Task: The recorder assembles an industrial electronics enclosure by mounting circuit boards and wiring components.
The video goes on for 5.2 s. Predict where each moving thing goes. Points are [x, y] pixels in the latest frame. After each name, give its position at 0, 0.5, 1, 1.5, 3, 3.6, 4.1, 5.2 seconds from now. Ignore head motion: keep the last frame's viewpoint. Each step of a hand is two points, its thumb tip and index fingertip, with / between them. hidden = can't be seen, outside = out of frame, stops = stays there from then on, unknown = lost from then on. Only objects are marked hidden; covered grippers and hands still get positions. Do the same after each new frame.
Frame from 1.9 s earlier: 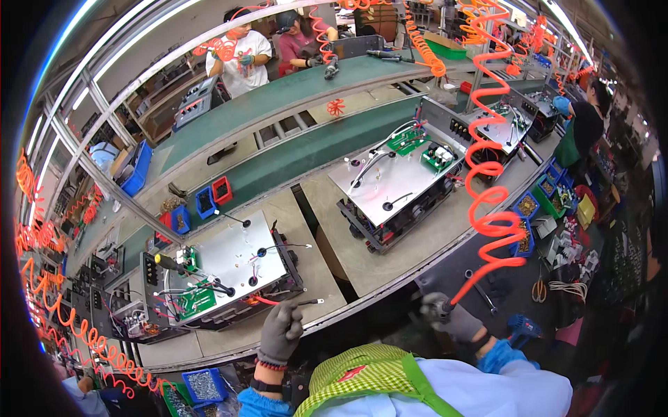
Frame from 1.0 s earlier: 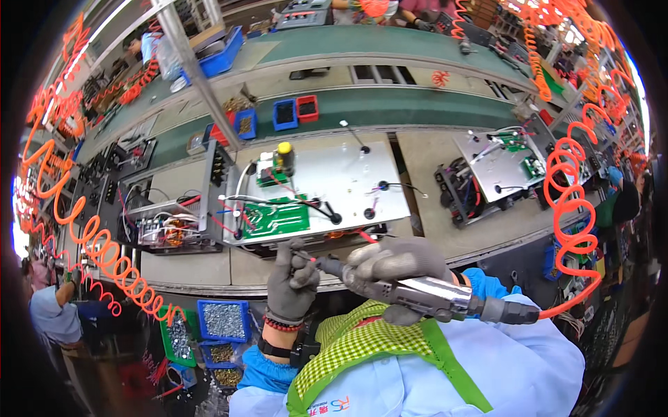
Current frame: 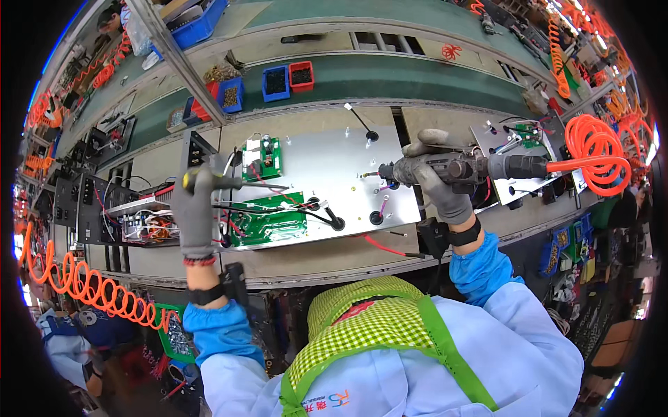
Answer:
grey pneumatic screwdriver with orange coiled hose: [451, 169] [434, 144] [402, 116] [408, 111] [414, 196] [343, 200] [340, 134] [300, 126]
yellow and black hand screwdriver: [219, 182] [221, 191] [202, 187] [267, 351] hidden hidden hidden hidden
left hand: [206, 165]/[207, 168] [203, 181]/[207, 183] [186, 182]/[186, 183] [244, 357]/[251, 347] [269, 214]/[275, 202] [254, 208]/[274, 203] [292, 228]/[290, 229] [305, 226]/[302, 227]
right hand: [414, 170]/[423, 134] [398, 151]/[403, 121] [369, 136]/[373, 116] [382, 119]/[383, 97] [405, 226]/[382, 135] [315, 212]/[309, 150] [305, 151]/[304, 113] [274, 158]/[276, 140]

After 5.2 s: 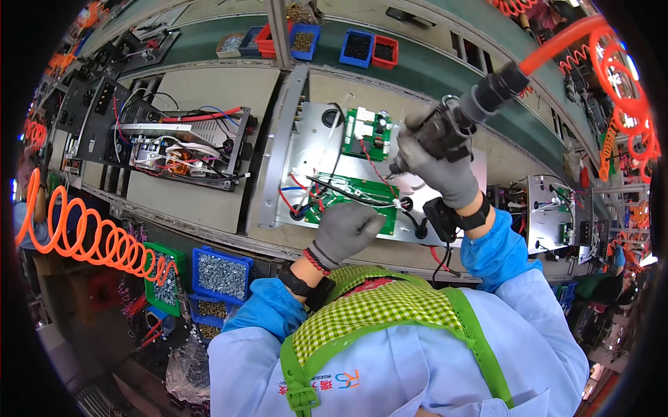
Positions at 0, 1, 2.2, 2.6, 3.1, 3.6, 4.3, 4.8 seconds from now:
grey pneumatic screwdriver with orange coiled hose: [444, 130] [510, 259] [221, 143] [184, 144] [191, 163] [198, 181] [208, 184] [248, 7]
left hand: [381, 221]/[375, 219] [327, 238]/[336, 224] [261, 217]/[282, 212] [276, 199]/[291, 202] [296, 215]/[304, 213] [353, 219]/[360, 239] [362, 225]/[365, 235] [257, 173]/[262, 162]
right hand: [400, 147]/[408, 128] [480, 264]/[493, 208] [206, 198]/[199, 145] [174, 176]/[191, 153] [193, 195]/[212, 169] [208, 207]/[223, 178] [218, 208]/[237, 188] [227, 29]/[223, 13]

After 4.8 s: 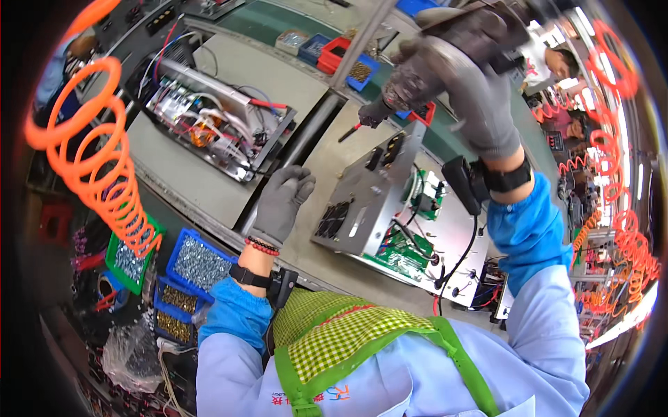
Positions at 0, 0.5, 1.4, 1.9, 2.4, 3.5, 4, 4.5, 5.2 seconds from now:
grey pneumatic screwdriver with orange coiled hose: [454, 54] [480, 89] [397, 33] [325, 43] [301, 92] [508, 345] [423, 372] [438, 376] [438, 376]
left hand: [295, 177]/[301, 168] [340, 117]/[353, 122] [368, 126]/[372, 141] [370, 140]/[374, 147] [422, 239]/[423, 221] [419, 218]/[408, 211] [456, 296]/[462, 277] [393, 332]/[392, 327] [379, 305]/[391, 296]
right hand: [430, 56]/[421, 34] [451, 92]/[455, 55] [375, 46]/[376, 40] [318, 67]/[325, 60] [304, 113]/[312, 109] [497, 347]/[507, 342] [417, 373]/[423, 371] [406, 374]/[413, 372] [322, 403]/[331, 404]

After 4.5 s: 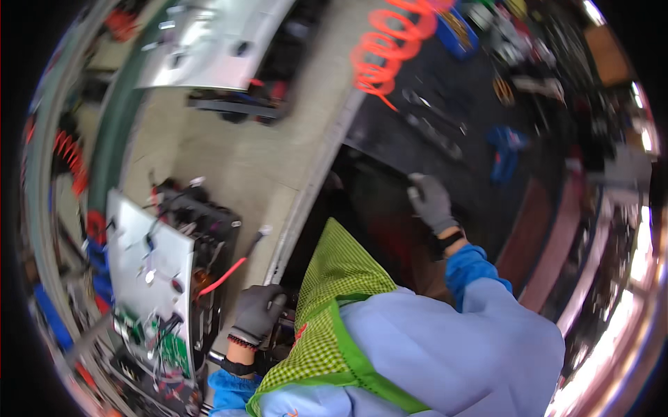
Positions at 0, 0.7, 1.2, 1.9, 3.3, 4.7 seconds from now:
red plastic stool: hidden [421, 247] [390, 226] [407, 228] hidden hidden
black insulating sleeve: hidden hidden hidden [440, 71] [263, 351] [212, 320]
left hand: [283, 300]/[280, 293] [268, 278]/[256, 261] [284, 272]/[256, 252] [282, 265]/[257, 251] [265, 354]/[262, 345] [213, 328]/[207, 307]
right hand: [412, 196]/[413, 179] [456, 241]/[462, 228] [381, 242]/[384, 243] [447, 80]/[448, 77] [216, 225]/[214, 226] [225, 296]/[221, 293]

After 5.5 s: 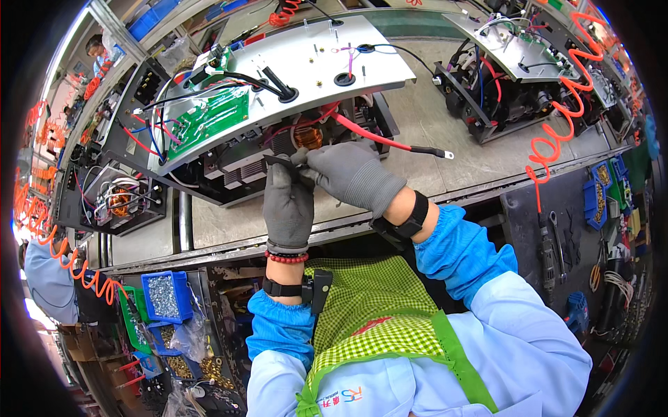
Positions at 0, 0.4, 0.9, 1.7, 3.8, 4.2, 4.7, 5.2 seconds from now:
left hand: [275, 167]/[299, 151] [275, 167]/[293, 150] [274, 167]/[298, 149] [278, 168]/[297, 154] [323, 166]/[326, 155] [319, 262]/[307, 243] [244, 368]/[238, 358] [221, 355]/[224, 346]
right hand: [310, 173]/[312, 165] [315, 173]/[316, 166] [309, 172]/[316, 166] [311, 174]/[317, 166] [347, 192]/[350, 141] [329, 230]/[299, 204] [178, 286]/[170, 284] [170, 290]/[171, 289]

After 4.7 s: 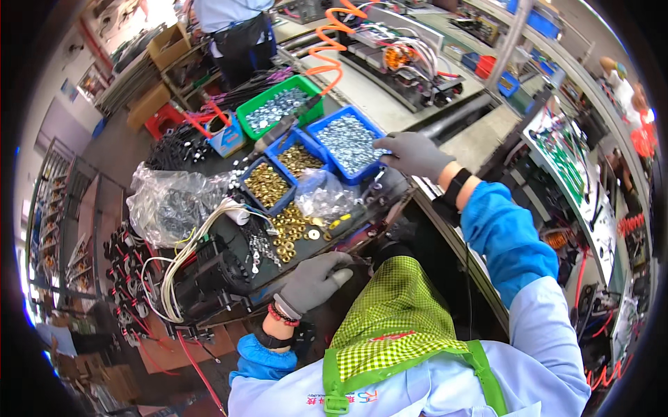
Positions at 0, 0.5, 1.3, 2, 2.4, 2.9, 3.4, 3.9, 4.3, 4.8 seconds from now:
thin black wire with ring terminal and white connector: hidden hidden [266, 243] [265, 236] [325, 251] [419, 269] [504, 279] [508, 286] [531, 261] [543, 242]
small brass bolt: hidden hidden hidden [291, 150] [352, 186] [457, 252] [540, 311] [537, 299] [557, 273] [566, 256]
left hand: [350, 275]/[349, 261] [328, 236]/[339, 234] [283, 262]/[282, 256] [269, 251]/[279, 261] [328, 219]/[335, 215] [479, 246]/[485, 241] [535, 295]/[530, 297] [536, 296]/[535, 293] [552, 271]/[552, 269] [566, 255]/[566, 253]
right hand: [387, 161]/[378, 148] [360, 146]/[358, 146] [307, 170]/[300, 169] [293, 158]/[298, 149] [363, 208]/[357, 208] [492, 253]/[480, 259] [537, 324]/[542, 311] [537, 306]/[547, 294] [558, 280]/[568, 272] [560, 260]/[563, 256]

